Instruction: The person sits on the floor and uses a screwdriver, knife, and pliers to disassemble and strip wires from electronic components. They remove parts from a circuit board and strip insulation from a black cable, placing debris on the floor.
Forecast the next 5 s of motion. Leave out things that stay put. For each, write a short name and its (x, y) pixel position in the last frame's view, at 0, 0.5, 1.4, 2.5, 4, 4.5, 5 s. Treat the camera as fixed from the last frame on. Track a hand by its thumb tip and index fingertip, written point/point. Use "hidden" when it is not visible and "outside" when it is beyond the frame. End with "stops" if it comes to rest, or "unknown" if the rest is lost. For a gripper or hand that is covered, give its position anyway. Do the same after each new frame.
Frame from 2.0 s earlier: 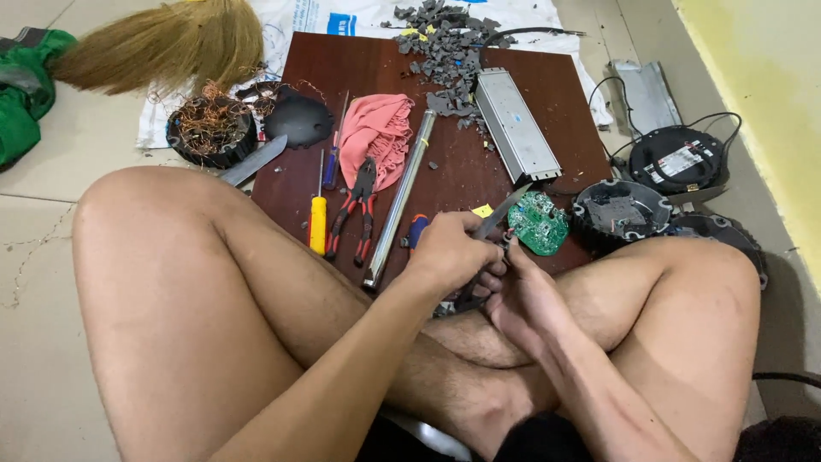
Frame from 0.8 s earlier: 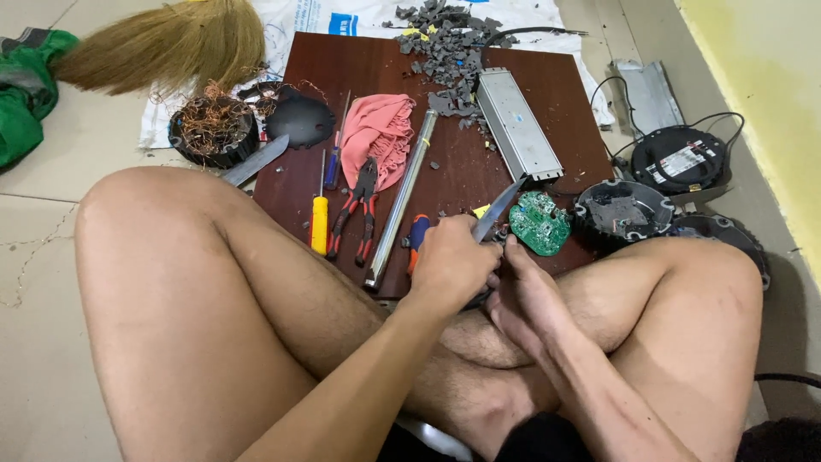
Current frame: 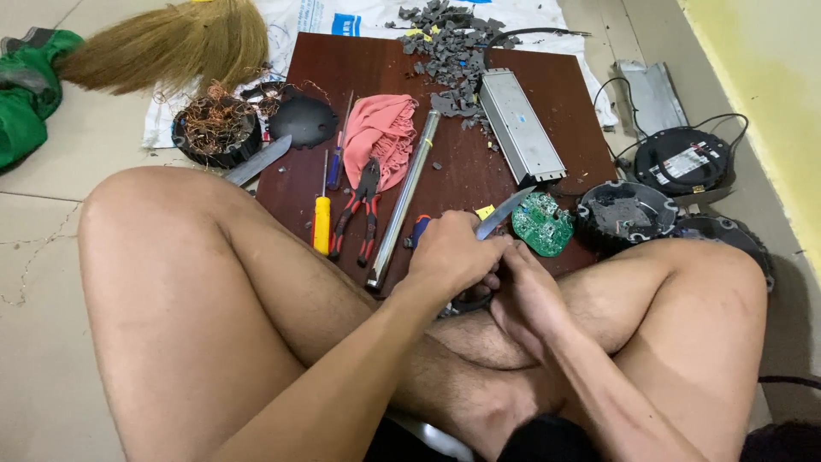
knife with wooden handle: (478, 236) (479, 238) (480, 233) hidden (472, 256) (478, 255) (473, 247)
short black cable: (495, 266) (502, 243) (495, 252) (503, 239) (444, 233) (442, 231) (504, 196)
left hand: (500, 242)/(485, 252) (495, 247)/(489, 242) (486, 244)/(474, 238) (493, 211)/(464, 225) (480, 257)/(478, 245) (483, 260)/(476, 254) (472, 232)/(470, 228)
right hand: (504, 241)/(493, 243) (509, 239)/(494, 248) (503, 243)/(494, 248) (511, 241)/(500, 228) (498, 252)/(488, 240) (499, 255)/(491, 235) (510, 249)/(512, 232)

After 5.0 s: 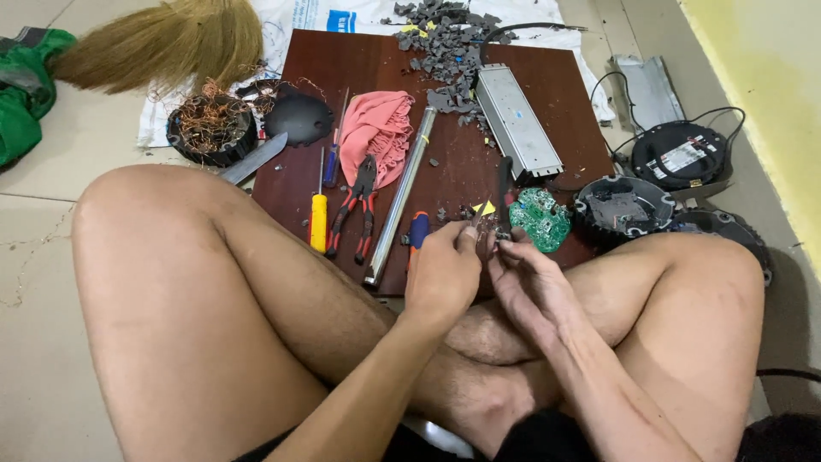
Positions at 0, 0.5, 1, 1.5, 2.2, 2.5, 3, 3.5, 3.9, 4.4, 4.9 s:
knife with wooden handle: (472, 244) (490, 243) (458, 231) (486, 241) (483, 317) (486, 324) (479, 319) (494, 242) (488, 243) (461, 226) (455, 213)
short black cable: (503, 193) (471, 189) (468, 193) (465, 190) (473, 184) (489, 175) (496, 171) (457, 201) (454, 200) (466, 197) (468, 230)
left hand: (470, 228)/(469, 224) (491, 236)/(487, 221) (460, 229)/(455, 223) (485, 239)/(483, 226) (478, 233)/(487, 241) (485, 231)/(501, 240) (491, 236)/(497, 229) (491, 246)/(475, 231) (483, 245)/(474, 235) (459, 223)/(447, 222) (458, 220)/(456, 216)
right hand: (509, 245)/(511, 228) (508, 241)/(500, 228) (501, 244)/(502, 232) (503, 242)/(494, 229) (501, 244)/(500, 232) (504, 242)/(500, 230) (510, 246)/(508, 235) (497, 246)/(498, 234) (491, 248)/(498, 239) (494, 249)/(495, 229) (507, 260)/(502, 251)

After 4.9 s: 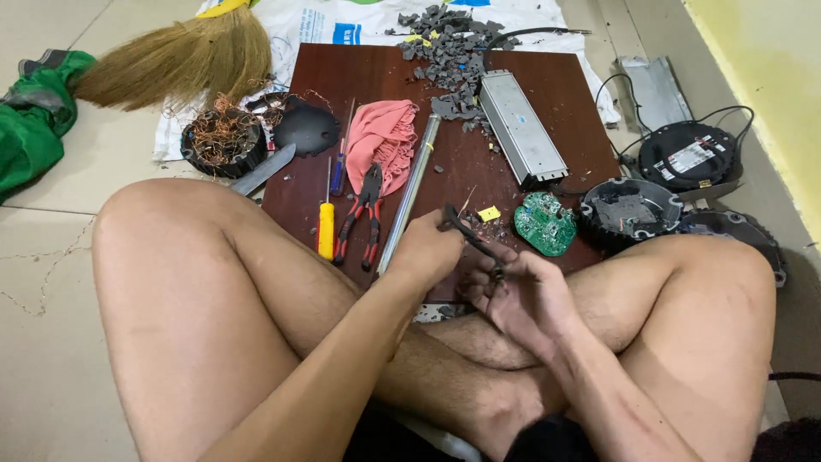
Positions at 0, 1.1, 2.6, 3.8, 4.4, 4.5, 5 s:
knife with wooden handle: (457, 218) hidden (476, 222) (494, 208) (326, 194) stops
short black cable: (470, 235) (475, 200) (497, 223) (506, 225) (511, 209) (506, 203) (512, 226)
left hand: (460, 225)/(458, 222) (470, 216)/(456, 226) (487, 250)/(476, 264) (488, 215)/(481, 206) (425, 239)/(413, 226) (427, 249)/(420, 234) (374, 227)/(362, 216)
right hand: (508, 264)/(503, 255) (498, 212)/(486, 216) (535, 230)/(513, 208) (520, 234)/(503, 220) (526, 213)/(527, 220) (534, 211)/(532, 222) (531, 226)/(519, 225)

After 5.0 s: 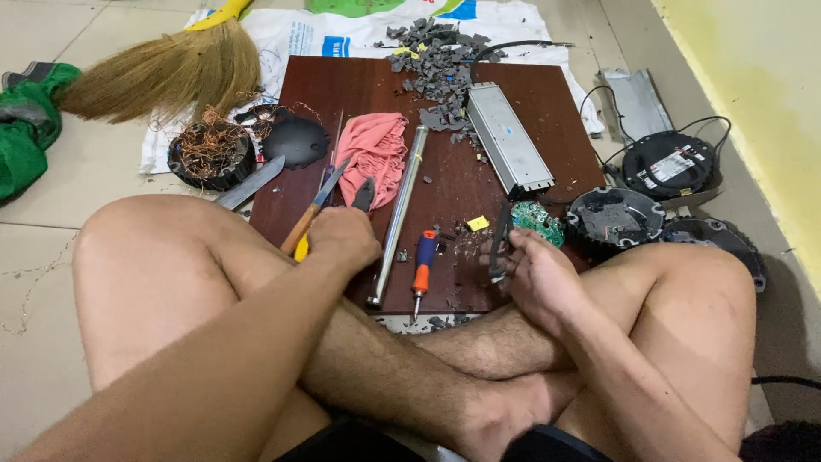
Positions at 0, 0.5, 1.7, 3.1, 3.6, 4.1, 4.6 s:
short black cable: (499, 237) (504, 206) (460, 192) (466, 214) (483, 234) (519, 248) (524, 236)
red and black pliers: (357, 216) (451, 270) (480, 237) (469, 252) (458, 267) (446, 250) (460, 255)
pink cloth: (372, 154) (393, 194) stops
left hand: (362, 240)/(350, 229) (461, 284)/(460, 298) (492, 247)/(470, 238) (495, 257)/(502, 267) (486, 270)/(486, 287) (467, 242)/(472, 256) (475, 269)/(458, 272)
right hand: (517, 237)/(506, 236) (513, 232)/(512, 225) (471, 291)/(461, 274) (497, 261)/(488, 224) (503, 246)/(493, 241) (548, 235)/(535, 234) (540, 233)/(524, 229)

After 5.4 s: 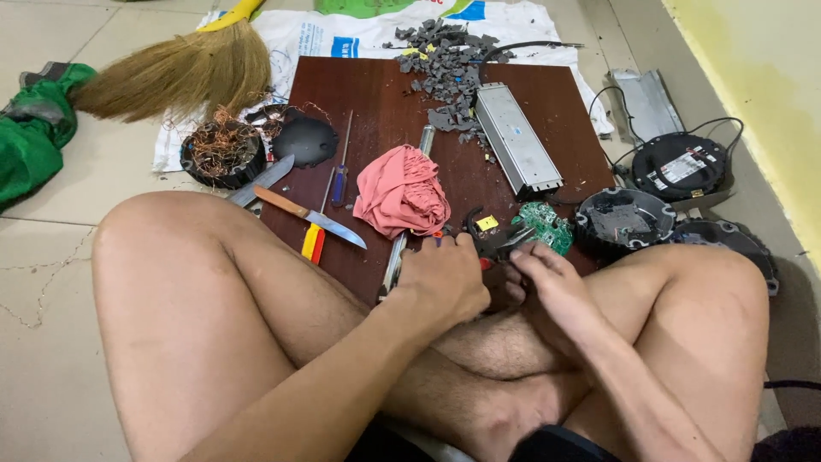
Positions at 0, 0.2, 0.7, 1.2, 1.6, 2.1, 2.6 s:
left hand: (467, 278)/(454, 252) (471, 280)/(455, 256) (481, 285)/(459, 277) (477, 284)/(468, 287) (483, 282)/(467, 263) (491, 281)/(464, 268) (498, 275)/(483, 279)
right hand: (518, 254)/(517, 261) (514, 256)/(512, 262) (512, 252)/(505, 254) (519, 246)/(513, 240) (515, 252)/(512, 244) (512, 251)/(509, 246) (516, 244)/(505, 244)

